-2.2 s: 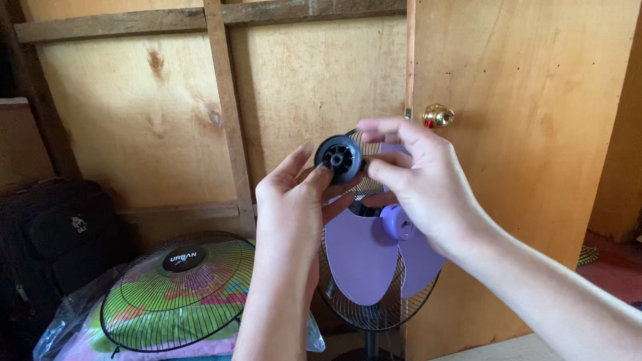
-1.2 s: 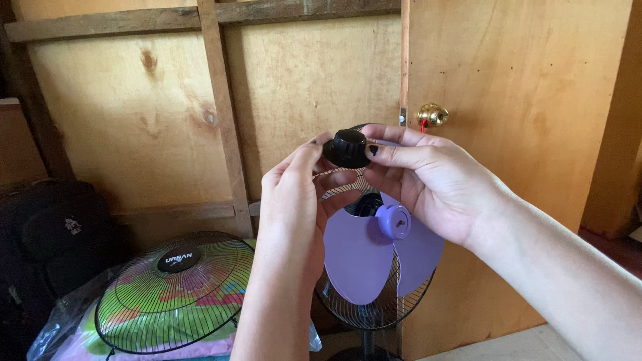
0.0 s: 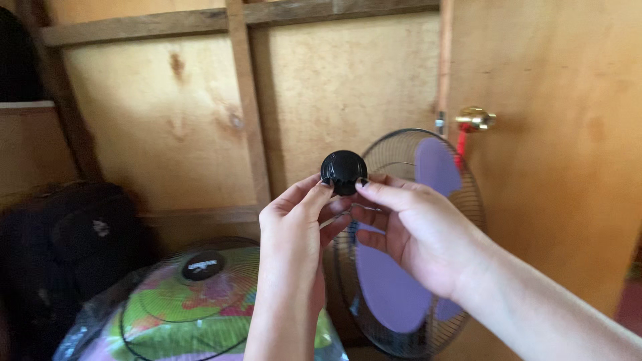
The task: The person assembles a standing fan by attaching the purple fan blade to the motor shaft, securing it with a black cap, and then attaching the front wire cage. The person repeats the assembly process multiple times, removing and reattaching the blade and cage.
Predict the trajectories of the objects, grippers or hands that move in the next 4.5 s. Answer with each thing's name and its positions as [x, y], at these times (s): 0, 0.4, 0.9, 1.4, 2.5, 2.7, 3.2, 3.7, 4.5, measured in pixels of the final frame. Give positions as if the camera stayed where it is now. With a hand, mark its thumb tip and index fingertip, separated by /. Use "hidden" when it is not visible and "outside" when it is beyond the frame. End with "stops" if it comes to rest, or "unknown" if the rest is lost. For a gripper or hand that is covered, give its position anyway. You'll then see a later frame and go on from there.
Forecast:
black blade cap: [343, 171] [249, 182] [217, 232] [217, 248] hidden hidden [208, 272] stops
purple fan blade: [413, 251] [413, 251] [413, 251] [413, 251] [413, 251] [413, 251] [413, 251] [413, 251] [445, 248]
left hand: [326, 180]/[335, 174] [244, 191]/[250, 187] [217, 238]/[214, 240] [217, 249]/[214, 252] [225, 251]/[220, 238] [229, 248]/[222, 242] [293, 181]/[293, 177] [359, 199]/[343, 167] [372, 225]/[350, 184]
right hand: [366, 185]/[354, 186] [272, 204]/[265, 197] [235, 240]/[245, 227] [261, 282]/[268, 285] [267, 301]/[266, 309] [265, 301]/[280, 303] [291, 183]/[299, 170] [482, 230]/[474, 217] [433, 254]/[451, 238]

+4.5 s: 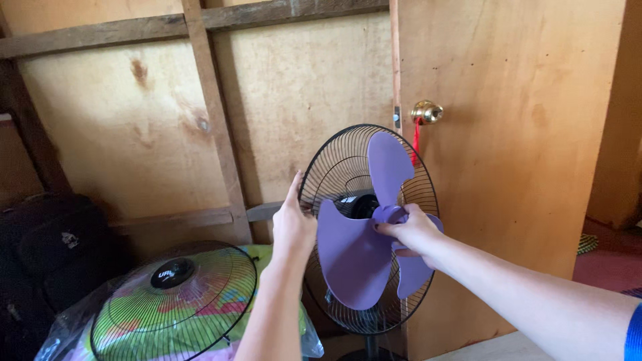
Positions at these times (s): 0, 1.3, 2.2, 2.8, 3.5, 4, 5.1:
black standing fan with rear cage: [361, 216] [357, 220] [360, 219] [356, 228] stops
left hand: [319, 203]/[299, 169] [298, 213]/[291, 181] [301, 215]/[294, 181] [300, 217]/[289, 189] [340, 207]/[324, 174] [341, 210]/[325, 176] [288, 214]/[287, 197]
right hand: [378, 227]/[396, 213] [397, 237]/[402, 211] [394, 253]/[398, 209] [408, 175]/[396, 175] [501, 51]/[472, 39] [495, 81]/[470, 57] [376, 233]/[389, 205]

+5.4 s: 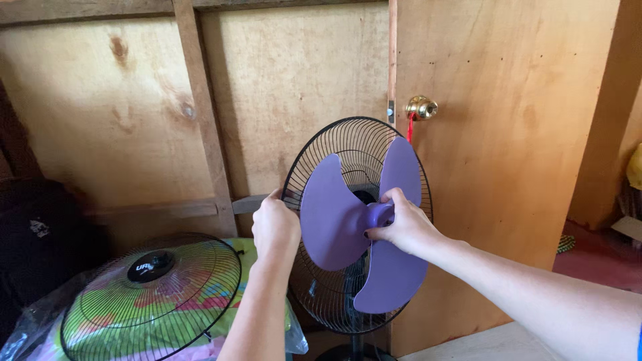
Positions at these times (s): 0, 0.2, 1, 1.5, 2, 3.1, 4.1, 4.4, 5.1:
purple fan blade: [375, 219] [377, 219] [380, 220] [384, 223] [389, 223] [419, 170] [368, 113] [404, 86] [422, 112]
black standing fan with rear cage: [354, 221] [355, 222] [349, 228] [350, 230] [359, 229] stops
left hand: [284, 208]/[282, 189] [287, 213]/[284, 191] [299, 215]/[286, 195] [313, 179]/[299, 170] [299, 171]/[302, 178] [282, 145]/[286, 156] [228, 166]/[259, 166] [234, 125]/[295, 143] [279, 135]/[297, 126]
right hand: [369, 236]/[385, 201] [372, 235]/[385, 204] [373, 216]/[373, 225] [379, 226]/[397, 211] [388, 230]/[403, 212] [405, 184]/[427, 155] [499, 131]/[487, 104] [520, 91]/[523, 73] [540, 89]/[526, 63]

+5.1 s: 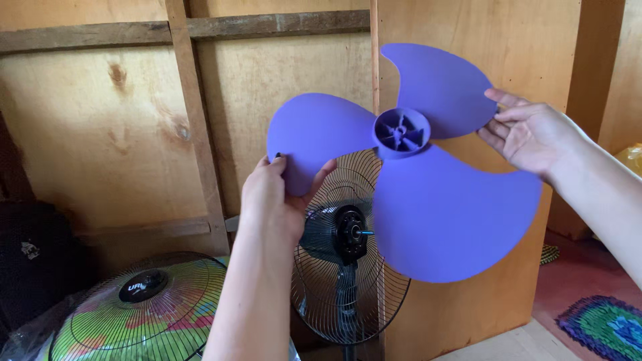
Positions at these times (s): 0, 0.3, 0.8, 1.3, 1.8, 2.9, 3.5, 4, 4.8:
purple fan blade: [401, 133] [384, 138] [406, 143] [398, 192] [407, 231] [385, 230] [371, 229] [367, 234] [366, 230]
black standing fan with rear cage: [347, 235] [347, 235] [347, 235] [347, 235] [347, 235] [330, 230] [339, 230] [337, 232] [340, 237]
left hand: [276, 155]/[292, 147] [260, 163]/[273, 149] [271, 162]/[301, 171] [327, 171]/[336, 169] [352, 177]/[348, 176] [293, 215]/[285, 191] [282, 225]/[290, 202] [292, 219]/[297, 199] [285, 215]/[282, 196]
right hand: [501, 113]/[489, 91] [480, 110]/[476, 94] [512, 88]/[514, 65] [449, 208]/[433, 172] [412, 241]/[409, 217] [381, 236]/[386, 214] [358, 236]/[373, 223] [354, 230]/[372, 231] [342, 210]/[382, 191]

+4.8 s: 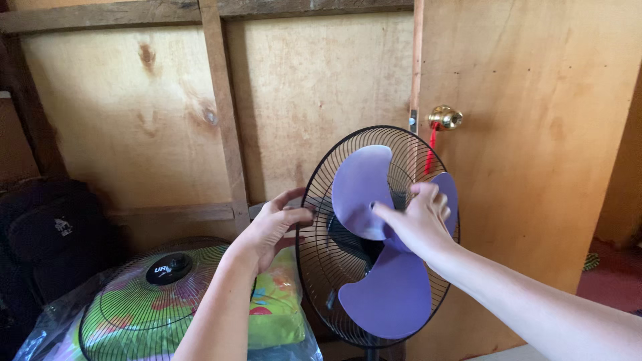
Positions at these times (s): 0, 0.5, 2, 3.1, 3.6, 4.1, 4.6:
black blade cap: [179, 263] [179, 263] [185, 202] [490, 196] [460, 218] [414, 239] [381, 170]
left hand: [310, 213]/[307, 191] [230, 221]/[238, 216] [186, 196]/[186, 201] [449, 189]/[461, 198] [403, 201]/[396, 201] [341, 206]/[327, 191] [354, 174]/[365, 164]
right hand: [374, 210]/[420, 190] [286, 185]/[306, 148] [206, 239]/[217, 216] [482, 198]/[468, 188] [464, 225]/[453, 211] [419, 246]/[425, 233] [408, 176]/[395, 153]

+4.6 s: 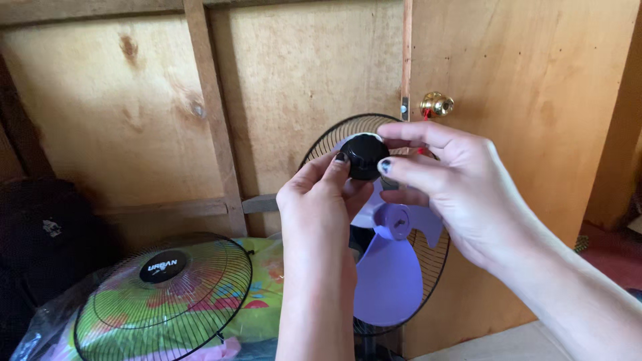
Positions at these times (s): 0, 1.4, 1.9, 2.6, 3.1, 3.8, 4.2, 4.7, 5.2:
black blade cap: [363, 156] [427, 211] [408, 218] [405, 219] [410, 217] [406, 221] stops
left hand: [340, 162]/[351, 152] [288, 178]/[272, 161] [297, 200]/[297, 166] [331, 191]/[319, 188] [331, 192]/[324, 194] [327, 195]/[320, 198] [326, 198]/[320, 200] [319, 202]/[314, 207] [320, 201]/[313, 207]
right hand: [393, 162]/[381, 139] [434, 215]/[433, 206] [415, 225]/[419, 212] [412, 232]/[411, 212] [413, 215]/[413, 218] [407, 226]/[410, 216] [410, 212]/[412, 224] [404, 226]/[414, 225] [404, 229]/[410, 225]

